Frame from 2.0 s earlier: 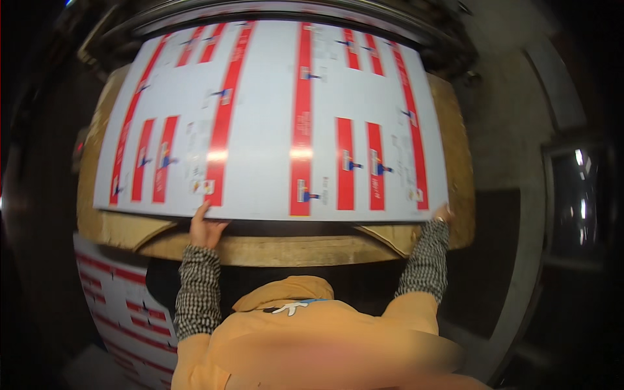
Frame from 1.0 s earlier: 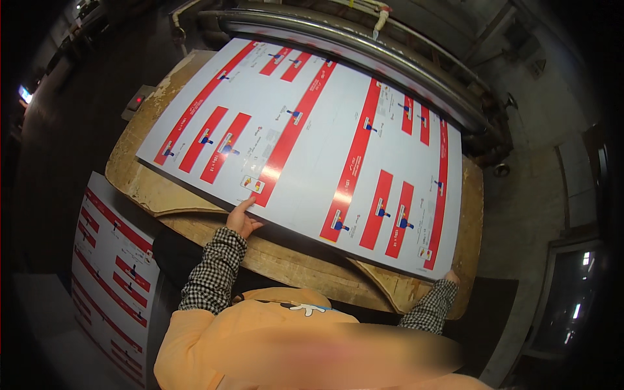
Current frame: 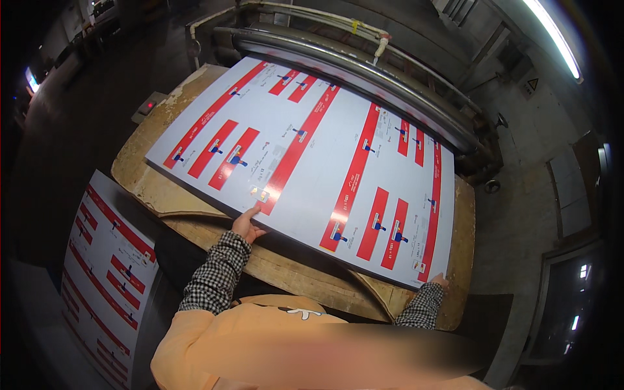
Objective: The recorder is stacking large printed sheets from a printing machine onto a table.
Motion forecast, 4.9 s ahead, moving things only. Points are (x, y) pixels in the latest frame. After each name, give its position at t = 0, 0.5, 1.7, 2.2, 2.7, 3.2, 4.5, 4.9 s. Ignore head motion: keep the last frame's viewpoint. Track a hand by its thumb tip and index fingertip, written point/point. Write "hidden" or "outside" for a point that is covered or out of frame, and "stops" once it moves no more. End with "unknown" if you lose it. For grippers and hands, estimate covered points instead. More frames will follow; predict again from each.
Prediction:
red and white printed sheet: (320, 161) (319, 159) (337, 123) (350, 93) (350, 93) hidden hidden hidden
red and white printed sheet: hidden hidden (299, 209) (325, 155) (325, 151) (343, 114) hidden hidden
red and white printed sheet: hidden hidden hidden hidden hidden (307, 172) (353, 105) (353, 105)
left hand: (257, 206)/(262, 206) (263, 208)/(268, 206) (267, 209)/(271, 210) (265, 215)/(272, 212) (260, 216)/(270, 212) (268, 215)/(271, 214) (266, 217)/(273, 212) (259, 214)/(268, 209)
right hand: (438, 273)/(443, 281) (293, 231)/(303, 199) (312, 193)/(317, 188) (308, 225)/(305, 217) (309, 231)/(306, 220) (297, 242)/(299, 211) (308, 231)/(307, 209) (309, 229)/(305, 217)

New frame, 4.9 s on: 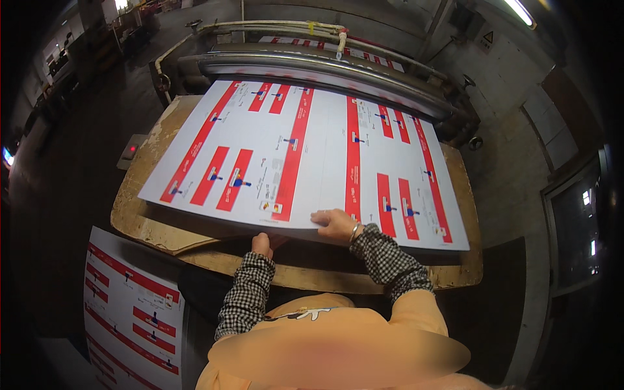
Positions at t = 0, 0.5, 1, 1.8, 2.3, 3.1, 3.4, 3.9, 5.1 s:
red and white printed sheet: (318, 151) (323, 119) hidden hidden hidden hidden hidden hidden hidden
red and white printed sheet: hidden (311, 184) (319, 146) (330, 103) (330, 103) hidden hidden hidden hidden
red and white printed sheet: hidden hidden hidden (321, 160) (322, 155) (329, 94) (329, 94) hidden hidden
red and white printed sheet: hidden hidden hidden hidden hidden (320, 148) (320, 155) (323, 116) hidden
right hand: (322, 228)/(314, 218) (307, 233)/(307, 209) (324, 217)/(319, 208) (315, 227)/(312, 215) (317, 231)/(313, 226) (319, 207)/(314, 206) (316, 231)/(312, 224) (303, 241)/(300, 211) (305, 235)/(302, 210)

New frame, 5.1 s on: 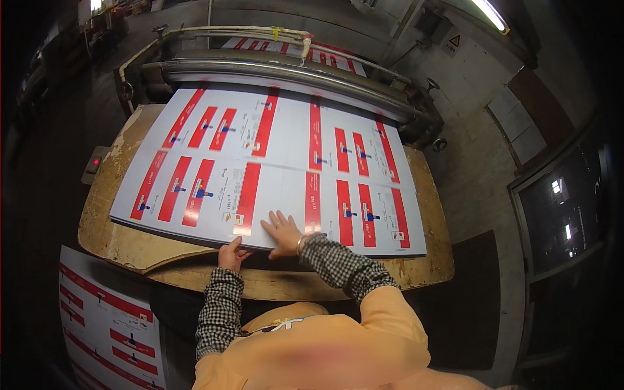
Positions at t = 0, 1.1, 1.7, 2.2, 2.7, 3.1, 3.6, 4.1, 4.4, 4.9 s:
red and white printed sheet: (278, 190) (287, 135) hidden hidden hidden hidden hidden hidden hidden hidden
red and white printed sheet: hidden (276, 196) (284, 159) (287, 137) hidden hidden hidden hidden hidden hidden
red and white printed sheet: hidden hidden hidden (276, 200) (280, 156) (283, 150) (289, 108) hidden hidden hidden
red and white printed sheet: hidden hidden hidden hidden hidden (264, 236) (282, 166) (280, 164) (284, 139) (284, 139)
red and white printed sheet: hidden hidden hidden hidden hidden hidden hidden hidden (268, 216) (281, 159)
right hand: (272, 245)/(267, 220) (273, 236)/(268, 216) (285, 237)/(279, 229) (273, 231)/(274, 212) (287, 227)/(282, 219) (280, 227)/(279, 217) (283, 236)/(277, 220) (283, 242)/(277, 232) (275, 218)/(276, 202) (294, 224)/(287, 215)

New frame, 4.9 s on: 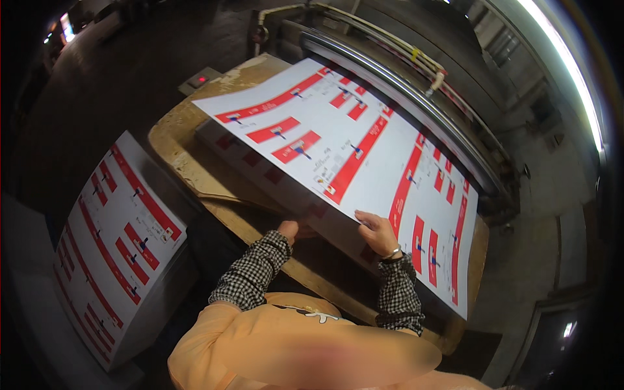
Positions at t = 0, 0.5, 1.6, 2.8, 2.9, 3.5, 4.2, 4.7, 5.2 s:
red and white printed sheet: hidden (329, 224) (375, 173) hidden hidden hidden hidden hidden hidden
red and white printed sheet: hidden hidden hidden (338, 216) (338, 216) (376, 163) (387, 141) hidden hidden
red and white printed sheet: hidden hidden hidden hidden hidden hidden (350, 196) (375, 164) (381, 152)
right hand: (358, 228)/(355, 217) (348, 222)/(350, 212) (334, 233)/(336, 224) (341, 220)/(346, 211) (342, 216)/(348, 207) (349, 228)/(347, 216) (324, 230)/(333, 211) (351, 227)/(347, 216) (346, 217)/(349, 205)

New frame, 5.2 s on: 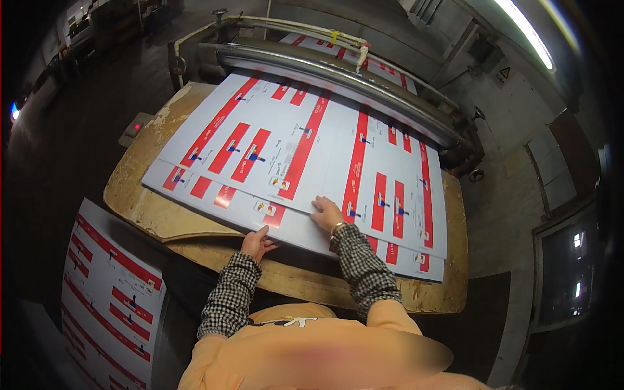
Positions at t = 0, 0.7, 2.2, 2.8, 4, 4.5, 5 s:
red and white printed sheet: (297, 226) (325, 157) (345, 105) hidden hidden hidden hidden
red and white printed sheet: hidden hidden (326, 159) (329, 145) hidden hidden hidden
red and white printed sheet: hidden hidden hidden (294, 223) (324, 147) (336, 112) hidden
red and white printed sheet: hidden hidden hidden hidden (295, 228) (321, 167) (320, 163)
right hand: (310, 216)/(310, 204) (307, 218)/(307, 220) (306, 226)/(301, 216) (304, 210)/(306, 200) (306, 214)/(309, 202) (306, 235)/(301, 223) (302, 237)/(299, 226)

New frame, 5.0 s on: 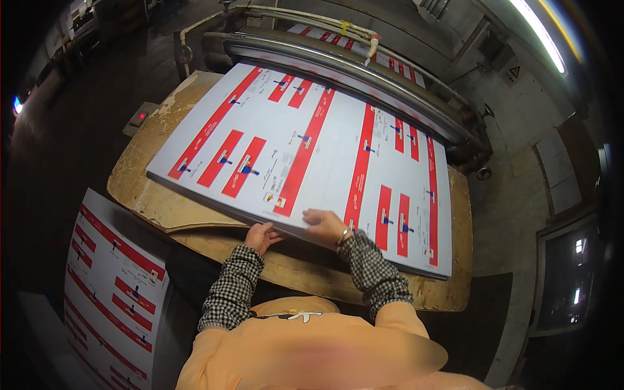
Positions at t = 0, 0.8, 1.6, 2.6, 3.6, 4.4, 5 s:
red and white printed sheet: (330, 154) (356, 92) hidden hidden hidden hidden hidden
red and white printed sheet: hidden (334, 149) (337, 128) hidden hidden hidden hidden
red and white printed sheet: hidden hidden (315, 184) (332, 140) hidden hidden hidden
red and white printed sheet: hidden hidden hidden (302, 221) (330, 158) (337, 93) hidden
left hand: (270, 221)/(279, 219) (270, 220)/(278, 216) (272, 218)/(277, 216) (271, 217)/(278, 217) (271, 221)/(279, 216) (284, 231)/(290, 228) (279, 227)/(287, 229)
right hand: (309, 229)/(306, 217) (314, 213)/(310, 208) (299, 235)/(302, 204) (312, 206)/(312, 199) (310, 232)/(307, 221) (326, 228)/(319, 213) (321, 219)/(320, 207)

